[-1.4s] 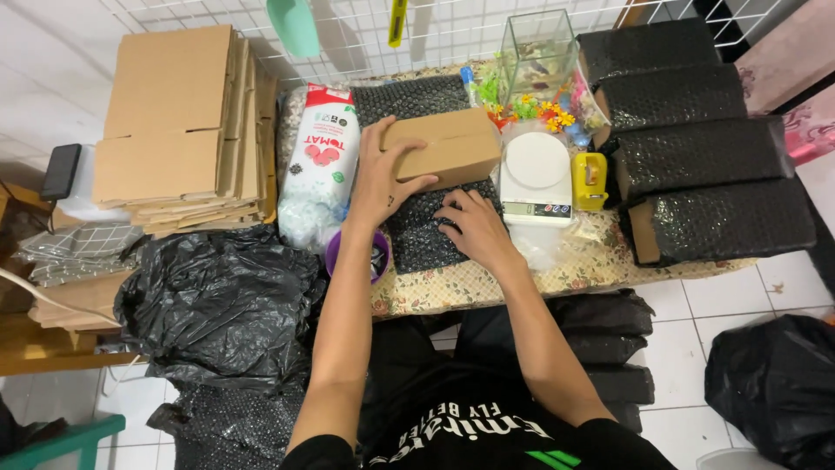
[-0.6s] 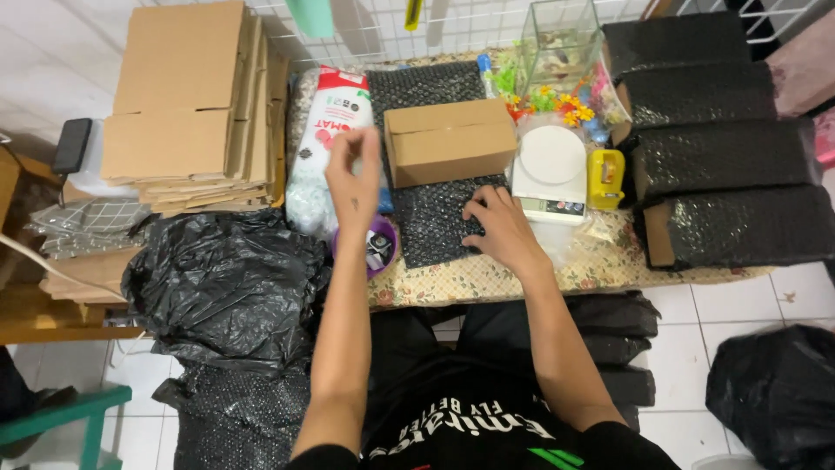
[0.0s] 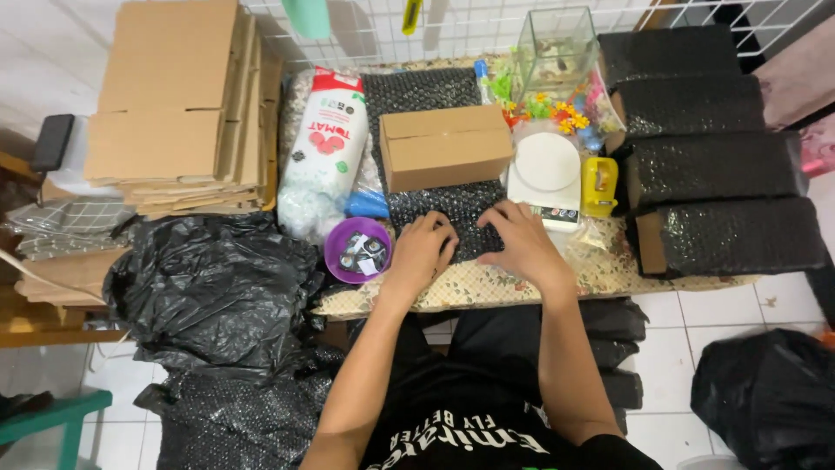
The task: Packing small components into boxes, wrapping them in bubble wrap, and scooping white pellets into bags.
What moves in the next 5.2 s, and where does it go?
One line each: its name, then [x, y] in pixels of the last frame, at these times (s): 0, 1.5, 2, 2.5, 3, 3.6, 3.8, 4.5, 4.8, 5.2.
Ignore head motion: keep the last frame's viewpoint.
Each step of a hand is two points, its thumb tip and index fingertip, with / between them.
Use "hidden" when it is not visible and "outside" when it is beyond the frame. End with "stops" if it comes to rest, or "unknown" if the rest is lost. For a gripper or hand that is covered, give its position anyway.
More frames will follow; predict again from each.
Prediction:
small brown cardboard box: [445, 146] [461, 134] [446, 157] [440, 158] [433, 160] [428, 161] [424, 163] [412, 162] stops
black bubble wrap sheet: [444, 204] [457, 157] [441, 183] [424, 119] [437, 172] [439, 179] [432, 179] [433, 165] stops
left hand: [455, 240]/[454, 241] [434, 144]/[413, 143] [427, 172]/[414, 145] [416, 164]/[406, 148] [407, 158]/[397, 129] [412, 155]/[389, 115] [415, 156]/[391, 115] [413, 155]/[405, 132] [415, 151]/[400, 126] [421, 154]/[398, 107]
right hand: [478, 262]/[481, 229] [500, 148]/[508, 155] [495, 155]/[500, 153] [440, 106]/[455, 73] [469, 133]/[460, 104] [452, 151]/[459, 128] [449, 148]/[434, 133] [448, 170]/[444, 142] [456, 185]/[461, 157] [459, 178]/[450, 162]

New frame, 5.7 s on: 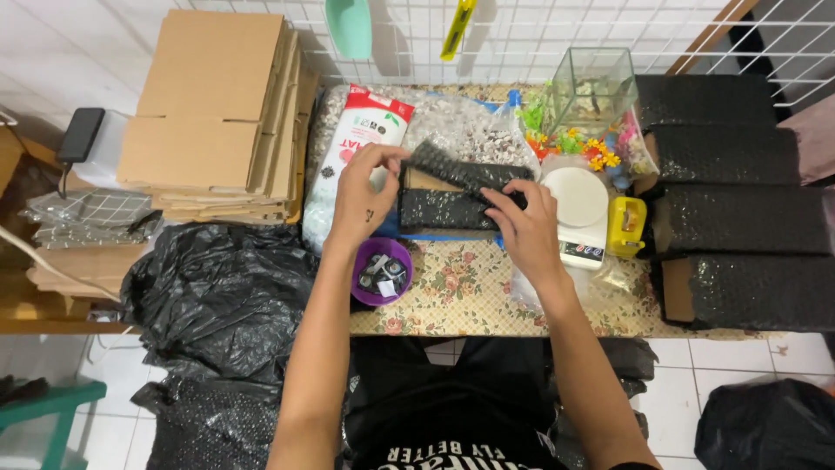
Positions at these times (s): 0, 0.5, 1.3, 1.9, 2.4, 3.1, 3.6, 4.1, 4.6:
small brown cardboard box: [441, 187] [462, 195] [464, 191] [468, 194] [468, 192] [465, 195] [468, 184] [470, 180] [461, 172]
black bubble wrap sheet: [465, 192] [462, 192] [464, 185] [472, 188] [468, 191] [466, 192] [468, 181] [470, 178] [462, 169]
left hand: [394, 176]/[409, 156] [412, 193]/[427, 192] [481, 229]/[488, 208] [481, 223]/[472, 184] [457, 227]/[448, 197] [430, 225]/[430, 194] [428, 180]/[428, 156] [441, 192]/[406, 110] [432, 156]/[394, 123]
right hand: [490, 209]/[484, 191] [489, 208]/[488, 195] [505, 191]/[502, 191] [489, 217]/[497, 206] [486, 232]/[502, 206] [490, 234]/[510, 199] [492, 221]/[523, 173] [517, 182]/[576, 141] [518, 155]/[539, 141]

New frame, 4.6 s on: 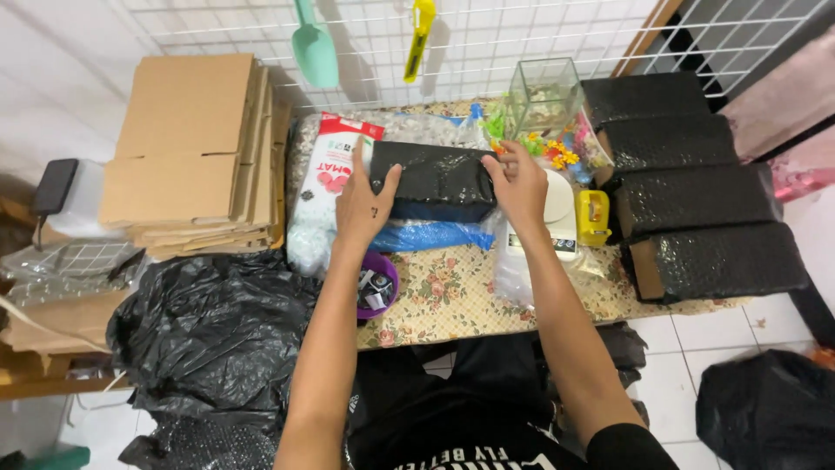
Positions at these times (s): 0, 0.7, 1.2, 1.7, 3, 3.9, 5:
left hand: [402, 165]/[365, 140] [528, 244]/[537, 242] [582, 261]/[590, 250] [582, 236]/[607, 216] [612, 220]/[619, 202] [607, 212]/[609, 208] [596, 241]/[604, 225]
right hand: [483, 159]/[501, 144] [582, 221]/[584, 216] [607, 229]/[610, 226] [604, 226]/[605, 230] [607, 235]/[617, 239] [607, 237]/[622, 237] [606, 243]/[614, 239]

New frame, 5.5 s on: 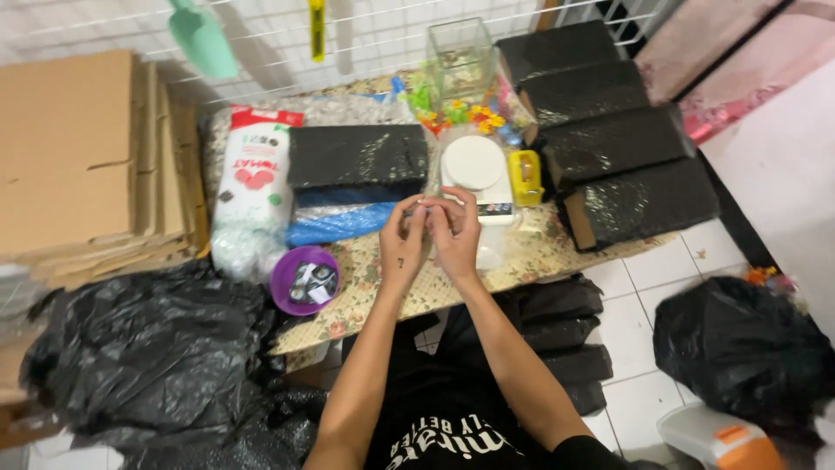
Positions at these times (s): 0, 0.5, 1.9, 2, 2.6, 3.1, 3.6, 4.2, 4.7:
small brown cardboard box: [359, 163] [359, 163] [359, 163] [359, 163] [357, 161] [354, 150] [356, 112] [356, 163] [366, 165]
black bubble wrap sheet: [359, 159] [359, 159] [359, 159] [359, 159] [357, 158] [354, 148] [357, 110] [356, 158] [353, 132]
piece of clear tape: [429, 200] [405, 209] hidden hidden hidden hidden hidden hidden hidden
left hand: [423, 212]/[427, 197] [392, 214]/[396, 214] [356, 217]/[361, 207] [320, 198]/[318, 181] [333, 196]/[309, 151] [325, 168]/[309, 135] [316, 169]/[285, 119] [324, 195]/[293, 176] [352, 199]/[335, 198]
right hand: [438, 206]/[446, 187] [422, 216]/[433, 194] [395, 198]/[402, 163] [387, 191]/[396, 144] [390, 203]/[396, 128] [401, 185]/[374, 131] [403, 168]/[409, 68] [401, 149]/[414, 98] [394, 139]/[410, 86]

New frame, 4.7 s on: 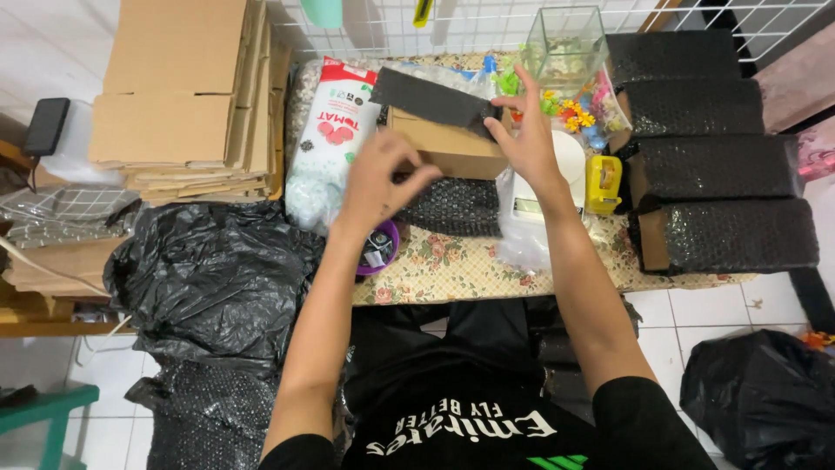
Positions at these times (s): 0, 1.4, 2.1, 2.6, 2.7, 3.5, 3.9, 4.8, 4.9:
small brown cardboard box: [447, 141] [451, 142] [464, 144] [461, 145] [464, 145] [462, 127] [463, 126] [457, 132] [459, 132]
black bubble wrap sheet: [441, 104] [452, 106] [460, 115] [460, 116] [463, 117] [458, 143] [462, 145] [457, 129] [462, 129]
left hand: [439, 171]/[421, 167] [431, 159]/[400, 118] [448, 145]/[450, 121] [447, 147]/[448, 129] [451, 140]/[450, 123] [452, 109]/[448, 109] [475, 132]/[451, 113] [431, 110]/[433, 115] [451, 127]/[434, 111]
right hand: [486, 119]/[517, 66] [509, 116]/[531, 71] [454, 239]/[443, 210] [457, 221]/[448, 205] [463, 196]/[456, 178] [484, 122]/[497, 96] [480, 121]/[503, 87] [480, 136]/[499, 98] [481, 137]/[504, 98]

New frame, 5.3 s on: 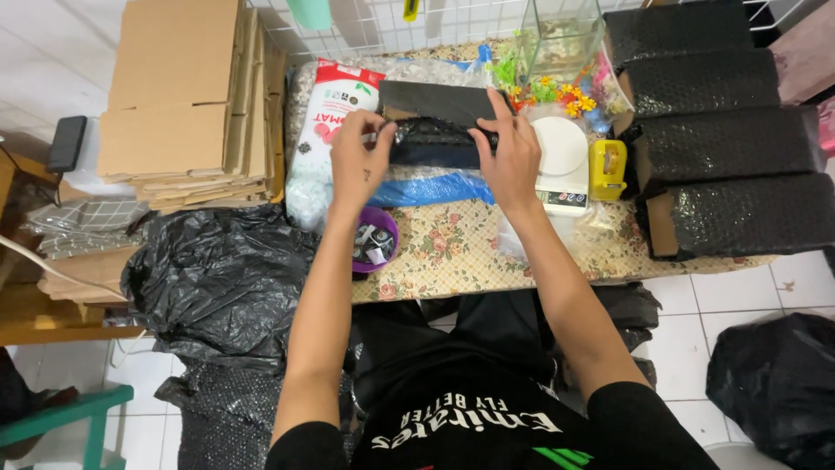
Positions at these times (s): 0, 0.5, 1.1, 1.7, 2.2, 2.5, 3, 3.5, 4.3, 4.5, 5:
left hand: [393, 127]/[380, 131] [404, 115]/[419, 84] [446, 128]/[446, 129] [450, 139]/[448, 123] [446, 125]/[441, 131] [441, 121]/[438, 130] [444, 124]/[446, 120] [447, 143]/[432, 141] [445, 141]/[435, 138] [443, 142]/[432, 130] [411, 155]/[405, 115]
right hand: [472, 127]/[491, 90] [472, 128]/[487, 94] [466, 144]/[480, 113] [456, 113]/[455, 116] [451, 124]/[451, 127] [456, 120]/[461, 103] [461, 114]/[458, 117] [450, 116]/[457, 122] [453, 124]/[454, 111] [456, 129]/[453, 130] [480, 167]/[489, 115]

